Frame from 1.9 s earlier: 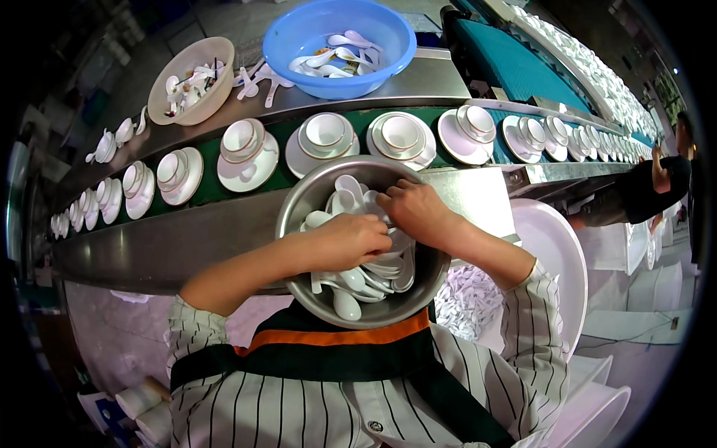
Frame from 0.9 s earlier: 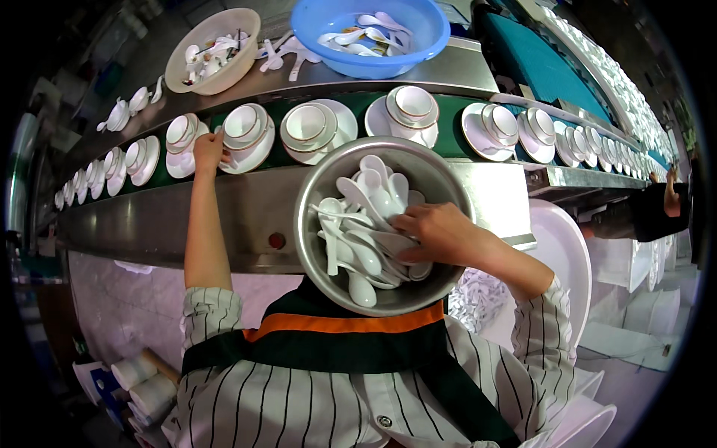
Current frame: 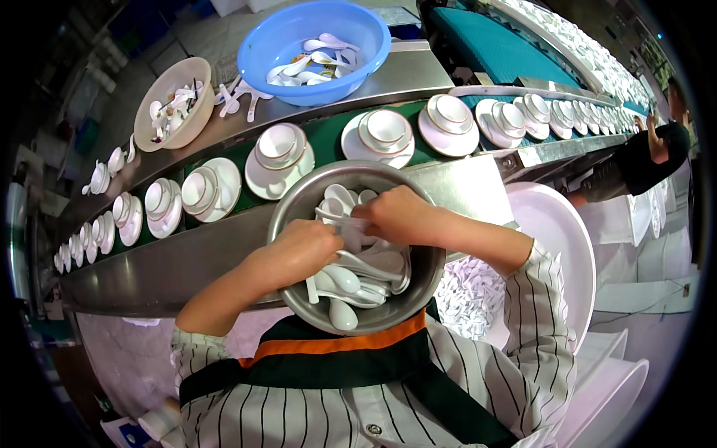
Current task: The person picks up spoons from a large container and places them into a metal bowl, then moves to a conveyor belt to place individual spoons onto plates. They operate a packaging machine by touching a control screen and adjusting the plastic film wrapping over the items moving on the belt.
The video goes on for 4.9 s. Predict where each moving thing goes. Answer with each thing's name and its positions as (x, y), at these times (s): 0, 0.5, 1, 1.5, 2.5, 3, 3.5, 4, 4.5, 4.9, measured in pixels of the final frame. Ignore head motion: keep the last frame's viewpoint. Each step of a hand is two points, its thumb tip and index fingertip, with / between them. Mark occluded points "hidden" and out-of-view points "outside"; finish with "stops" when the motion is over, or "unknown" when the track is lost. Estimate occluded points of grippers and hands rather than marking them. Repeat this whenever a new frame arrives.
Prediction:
white ceramic spoon: (348, 234) (307, 138) hidden hidden hidden hidden hidden hidden hidden hidden
white ceramic spoon: (345, 217) (442, 129) hidden hidden hidden hidden hidden hidden hidden hidden
white ceramic spoon: hidden hidden hidden hidden (396, 207) (427, 205) (488, 122) (504, 131) hidden hidden
white ceramic spoon: hidden hidden hidden hidden hidden hidden hidden hidden (509, 176) (527, 171)
left hand: (326, 261)/(330, 251) (295, 147)/(288, 144) (344, 197)/(343, 192) (349, 186)/(341, 183) (370, 181)/(369, 171) (418, 227)/(417, 208) (499, 122)/(495, 119) (460, 213)/(469, 195) (504, 181)/(500, 171) (526, 182)/(519, 179)
right hand: (368, 228)/(362, 214) (432, 143)/(437, 141) (395, 250)/(390, 230) (474, 139)/(482, 136) (449, 137)/(459, 132) (488, 142)/(488, 140) (505, 144)/(497, 136) (507, 135)/(510, 136) (521, 185)/(513, 166) (554, 150)/(548, 143)

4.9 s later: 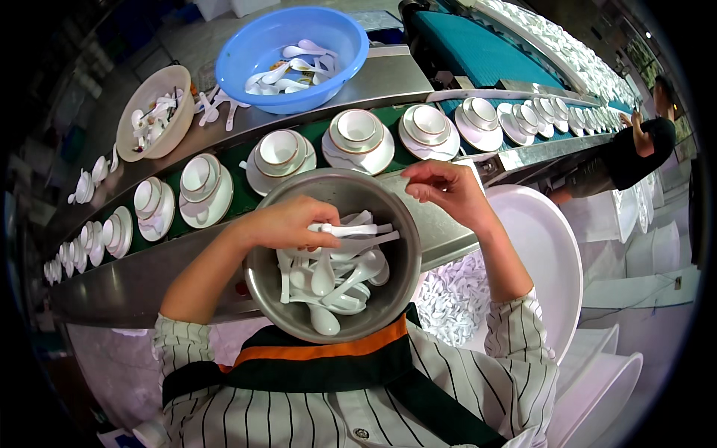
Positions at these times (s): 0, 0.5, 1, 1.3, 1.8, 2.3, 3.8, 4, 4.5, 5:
white ceramic spoon: (347, 230) (428, 146) hidden hidden hidden hidden hidden hidden hidden hidden
white ceramic spoon: (323, 271) (388, 218) (455, 149) (451, 152) hidden hidden hidden hidden hidden hidden
white ceramic spoon: hidden hidden hidden hidden hidden (442, 203) (439, 132) hidden hidden hidden
white ceramic spoon: hidden hidden hidden hidden hidden hidden (448, 173) (436, 154) (465, 141) hidden
left hand: (336, 248)/(333, 241) (378, 197)/(378, 201) (429, 125)/(428, 128) (431, 141)/(414, 127) (445, 130)/(441, 136) (431, 213)/(429, 206) (443, 165)/(440, 164) (431, 148)/(428, 145) (422, 221)/(417, 216) (447, 139)/(443, 143)
right hand: (410, 189)/(405, 177) (456, 151)/(454, 147) (469, 132)/(451, 139) (461, 150)/(458, 150) (452, 163)/(446, 151) (452, 146)/(453, 144) (455, 129)/(462, 127) (457, 136)/(447, 140) (469, 140)/(469, 136) (454, 149)/(450, 149)

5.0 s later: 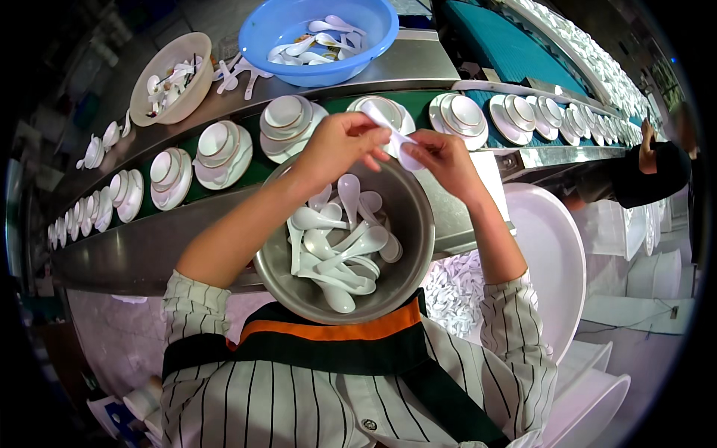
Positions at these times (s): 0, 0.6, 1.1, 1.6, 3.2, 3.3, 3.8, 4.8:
white ceramic spoon: (393, 134) (426, 131) hidden hidden hidden hidden hidden hidden
white ceramic spoon: hidden (390, 203) (474, 158) (508, 129) hidden hidden hidden hidden
white ceramic spoon: hidden hidden (430, 191) (492, 146) (500, 126) (482, 134) (471, 122) hidden
white ceramic spoon: hidden hidden hidden (472, 115) (433, 95) (451, 93) (436, 97) (476, 124)
left hand: (386, 134)/(386, 140) (367, 215)/(369, 206) (426, 200)/(422, 197) (491, 124)/(484, 128) (440, 101)/(430, 99) (456, 99)/(448, 95) (443, 91)/(440, 89) (452, 179)/(455, 173)
right hand: (409, 147)/(407, 147) (428, 140)/(438, 132) (490, 146)/(483, 142) (503, 125)/(497, 126) (522, 134)/(523, 130) (501, 138)/(497, 129) (484, 130)/(491, 126) (488, 129)/(490, 126)

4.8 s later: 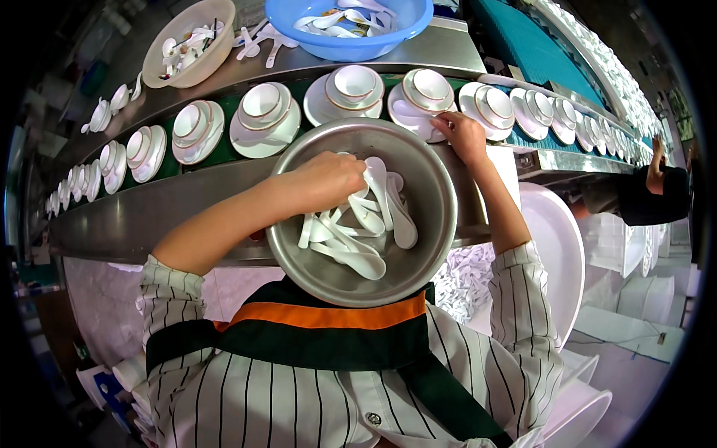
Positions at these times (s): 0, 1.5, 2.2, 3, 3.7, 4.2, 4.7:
white ceramic spoon: hidden (533, 127) (551, 106) (553, 115) hidden hidden hidden
white ceramic spoon: hidden (500, 188) (373, 98) (472, 110) hidden hidden hidden
white ceramic spoon: hidden hidden hidden hidden (563, 166) (561, 134) hidden
white ceramic spoon: hidden hidden hidden hidden (547, 177) (581, 144) (574, 130)
left hand: (344, 197)/(348, 189) (490, 179)/(484, 175) (378, 93)/(368, 108) (489, 212)/(514, 174) (564, 174)/(553, 171) (592, 126)/(582, 138) (587, 143)/(580, 132)
right hand: (435, 123)/(441, 119) (532, 113)/(535, 113) (543, 110)/(548, 110) (549, 120)/(549, 122) (573, 170)/(565, 161) (575, 138)/(572, 137) (575, 140)/(576, 134)

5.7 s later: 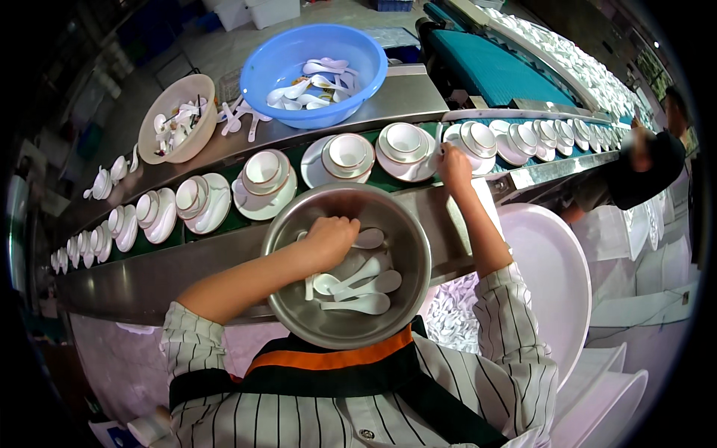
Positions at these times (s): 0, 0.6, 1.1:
white ceramic spoon: (365, 239) (398, 182) hidden
white ceramic spoon: hidden (354, 219) (389, 178)
left hand: (347, 242)/(350, 231) (352, 203)/(355, 196) (366, 153)/(366, 145)
right hand: (433, 155)/(435, 147) (416, 187)/(413, 177) (410, 183)/(403, 175)

